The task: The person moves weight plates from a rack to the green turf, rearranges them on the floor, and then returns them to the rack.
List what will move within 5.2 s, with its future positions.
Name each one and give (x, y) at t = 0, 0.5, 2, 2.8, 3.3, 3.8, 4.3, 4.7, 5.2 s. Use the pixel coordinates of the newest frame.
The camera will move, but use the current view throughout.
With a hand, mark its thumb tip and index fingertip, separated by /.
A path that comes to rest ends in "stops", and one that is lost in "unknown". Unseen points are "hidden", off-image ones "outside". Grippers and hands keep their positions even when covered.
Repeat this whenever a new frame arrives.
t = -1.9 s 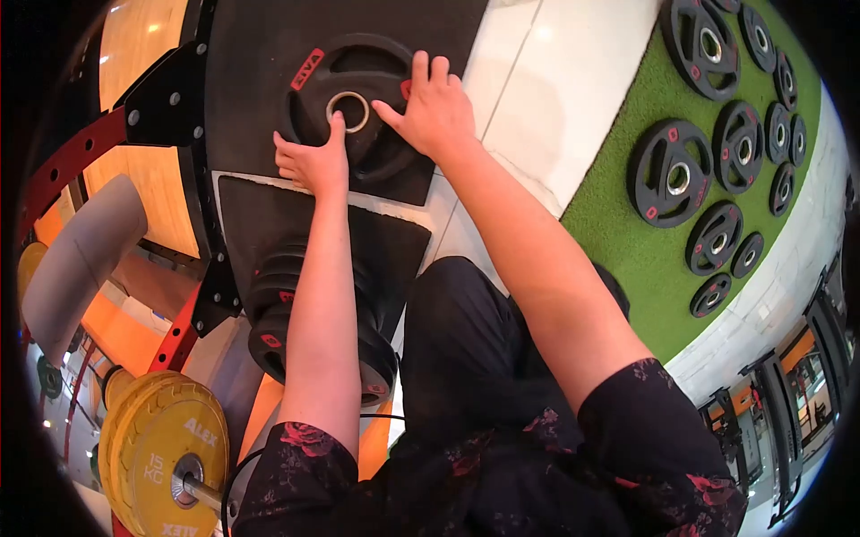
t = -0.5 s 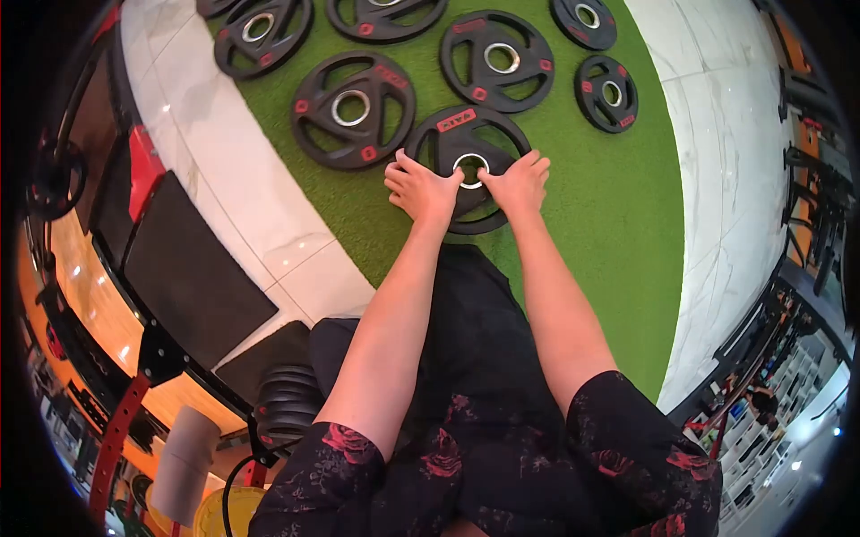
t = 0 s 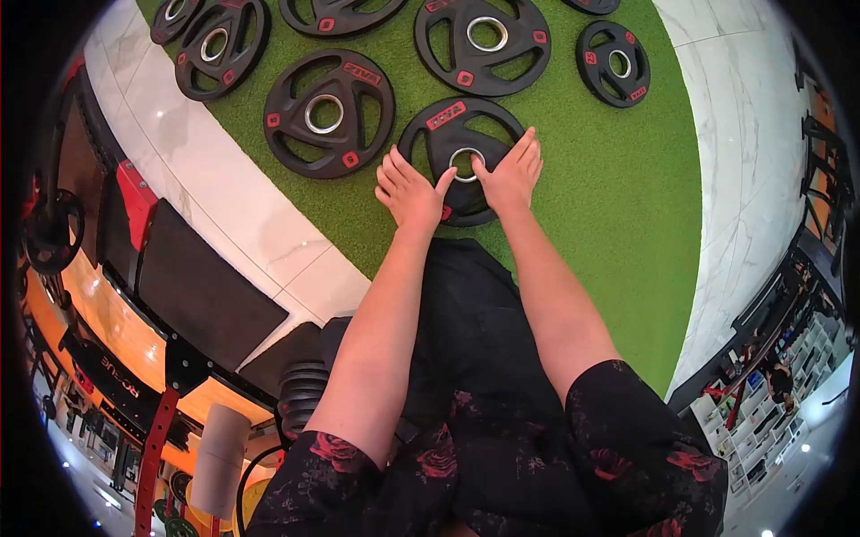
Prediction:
black tri-grip 5 kg weight plate: (465, 161) (466, 161) (449, 169) stops
black tri-grip 5 kg weight plate: (325, 114) (325, 114) (324, 112) (226, 295) (221, 322) stops
black tri-grip 5 kg weight plate: (218, 46) (218, 46) (218, 46) (218, 46) (218, 46) (218, 46) (218, 46) (216, 45) (259, 118)
left hand: (453, 171)/(390, 147) (453, 171)/(388, 147) (320, 125)/(260, 142) (230, 303)/(214, 328) (227, 322)/(222, 348) (206, 295)/(187, 308) (237, 111)/(204, 102) (241, 98)/(210, 86) (259, 145)/(219, 157)
right hand: (474, 158)/(534, 130) (475, 157)/(533, 129) (339, 112)/(384, 60) (230, 287)/(219, 248) (217, 319)/(198, 295) (219, 247)/(209, 215) (248, 86)/(245, 38) (246, 88)/(239, 42) (276, 132)/(305, 74)

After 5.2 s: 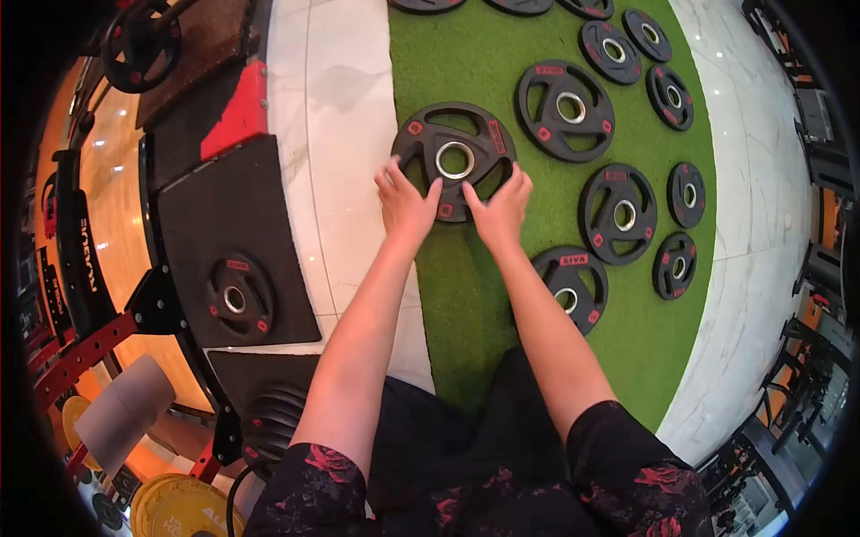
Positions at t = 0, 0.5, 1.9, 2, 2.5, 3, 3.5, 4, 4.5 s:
black tri-grip 5 kg weight plate: (566, 295) (566, 295) (566, 295) (566, 295) (566, 295) (569, 303) (361, 288) (210, 311) (217, 303)
black tri-grip 5 kg weight plate: (454, 161) (458, 205) (228, 301) (227, 301) (228, 299) (228, 299) (228, 299) hidden hidden
left hand: (439, 183)/(393, 159) (444, 207)/(391, 182) (230, 304)/(207, 325) (231, 304)/(208, 324) (470, 274)/(434, 243) (556, 303)/(528, 261) (359, 285)/(292, 272) (226, 313)/(198, 328) (226, 307)/(198, 323)
right hand: (465, 186)/(519, 163) (467, 211)/(520, 190) (229, 295)/(221, 250) (227, 298)/(221, 248) (542, 274)/(566, 252) (568, 304)/(605, 303) (380, 277)/(428, 239) (226, 300)/(224, 252) (225, 299)/(226, 248)

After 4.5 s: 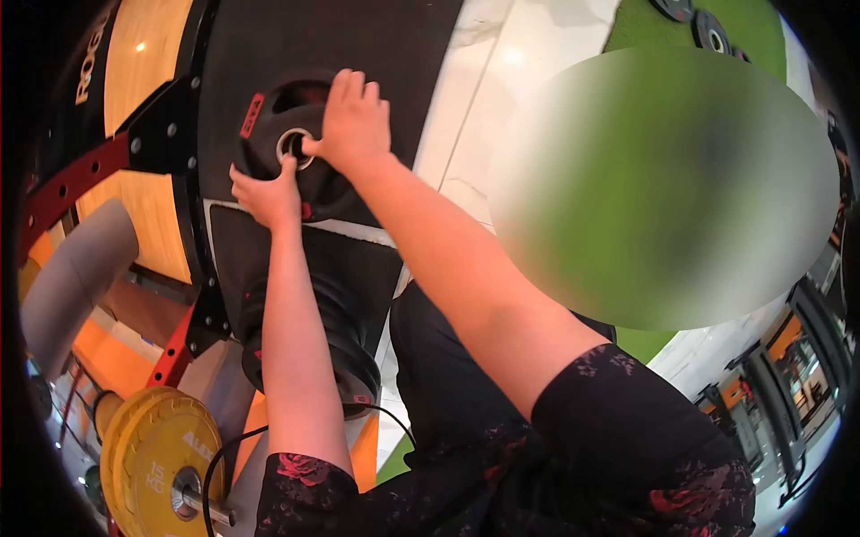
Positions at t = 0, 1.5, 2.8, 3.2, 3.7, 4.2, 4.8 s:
black tri-grip 5 kg weight plate: (298, 146) (601, 256) hidden hidden hidden hidden hidden
black tri-grip 5 kg weight plate: hidden (679, 241) (282, 154) (290, 154) stops
left hand: (289, 155)/(231, 166) (674, 238)/(677, 203) (275, 169)/(212, 194) (282, 157)/(220, 177) (277, 147)/(221, 171) (492, 100)/(463, 65) (681, 140)/(681, 114)
right hand: (308, 144)/(349, 78) (681, 247)/(696, 263) (301, 153)/(336, 86) (297, 146)/(335, 72) (298, 138)/(336, 66) (519, 120)/(541, 92) (698, 161)/(718, 181)

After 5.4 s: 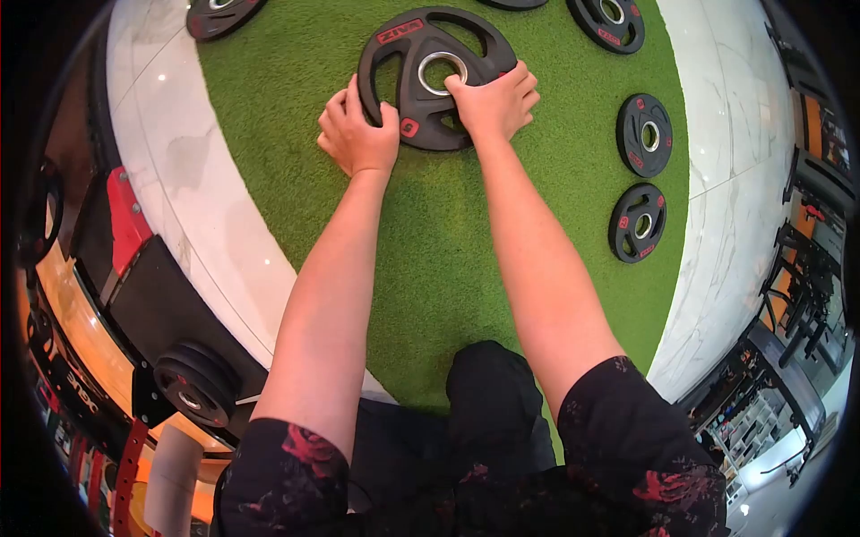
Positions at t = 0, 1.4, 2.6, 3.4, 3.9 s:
black tri-grip 5 kg weight plate: (441, 77) (186, 403) stops
small black tri-grip 2.5 kg plate: (638, 223) (638, 223) (638, 223) (609, 229) (406, 236)
left hand: (386, 105)/(355, 76) (207, 418)/(198, 420) (462, 272)/(456, 243) (597, 235)/(576, 197) (396, 243)/(337, 242)
right hand: (455, 82)/(519, 67) (184, 402)/(164, 381) (557, 246)/(581, 228) (608, 239)/(636, 240) (418, 238)/(466, 208)

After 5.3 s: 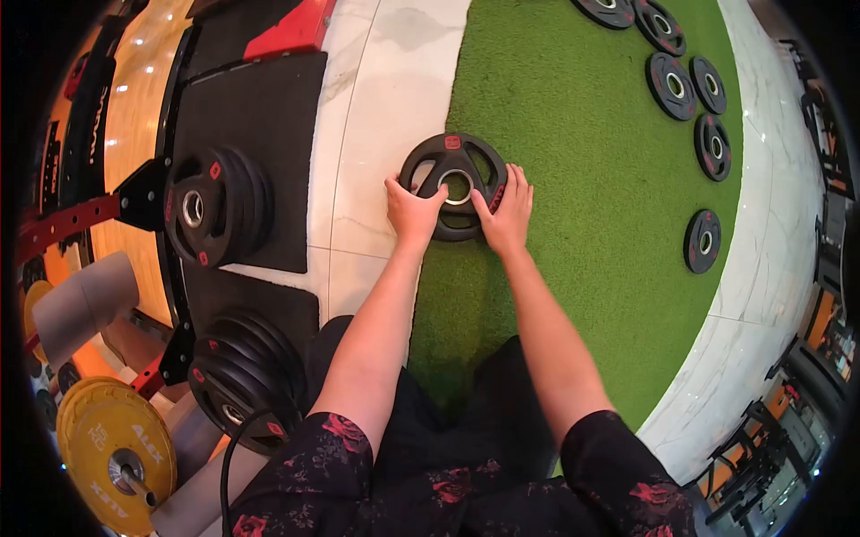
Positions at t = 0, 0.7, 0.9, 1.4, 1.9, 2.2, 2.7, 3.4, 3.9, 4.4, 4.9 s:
small black tri-grip 2.5 kg plate: (454, 187) (398, 214) (352, 191) (289, 107) (273, 106) stops
small solid black weight plate: (703, 242) (703, 242) (703, 242) (703, 242) (703, 242) (703, 242) (703, 242) (703, 242) (705, 242) (690, 243) (579, 202)
left hand: (441, 185)/(399, 175) (338, 213)/(358, 212) (297, 197)/(317, 195) (282, 143)/(254, 135) (295, 135)/(250, 133) (295, 135)/(258, 129) (295, 135)/(264, 128) (661, 235)/(669, 211) (699, 245)/(698, 210) (683, 248)/(686, 211) (565, 214)/(536, 178)
right hand: (471, 195)/(500, 164) (433, 205)/(444, 189) (384, 183)/(388, 171) (312, 99)/(322, 90) (291, 99)/(319, 103) (288, 104)/(325, 96) (405, 127)/(405, 116) (670, 274)/(677, 279) (703, 250)/(708, 269) (685, 250)/(696, 271) (581, 215)/(616, 217)

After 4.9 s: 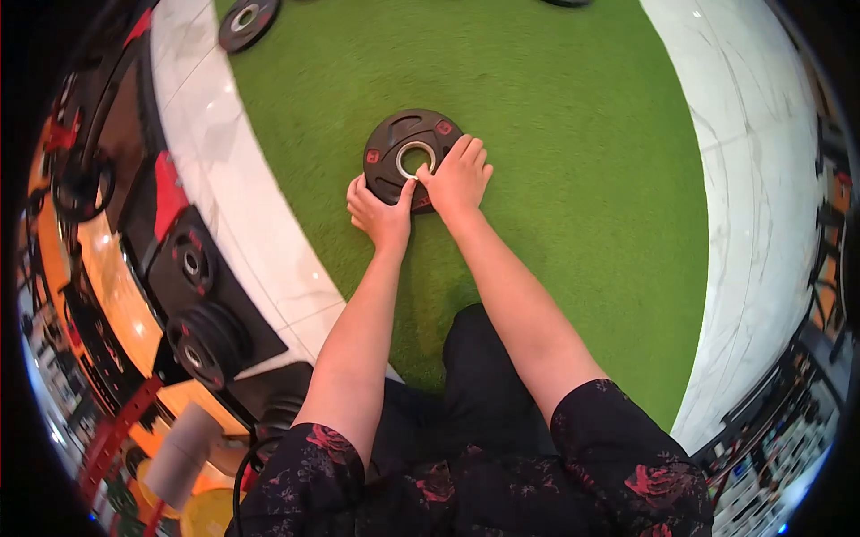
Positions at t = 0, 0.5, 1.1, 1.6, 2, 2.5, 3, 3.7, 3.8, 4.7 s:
small solid black weight plate: (415, 160) (312, 213) (312, 213) (281, 231) (285, 231) (228, 272) (189, 261) stops
left hand: (412, 181)/(362, 175) (320, 229)/(279, 238) (318, 231)/(280, 239) (292, 249)/(265, 259) (281, 241)/(266, 254) (223, 300)/(226, 291) (199, 276)/(207, 292) (231, 265)/(216, 278) (242, 239)/(226, 240) (297, 171)/(283, 156)
right hand: (427, 169)/(467, 140) (327, 212)/(344, 172) (323, 208)/(343, 172) (290, 222)/(294, 188) (288, 223)/(289, 190) (231, 253)/(233, 223) (186, 242)/(178, 224) (193, 252)/(177, 226) (210, 234)/(195, 210) (337, 134)/(329, 102)

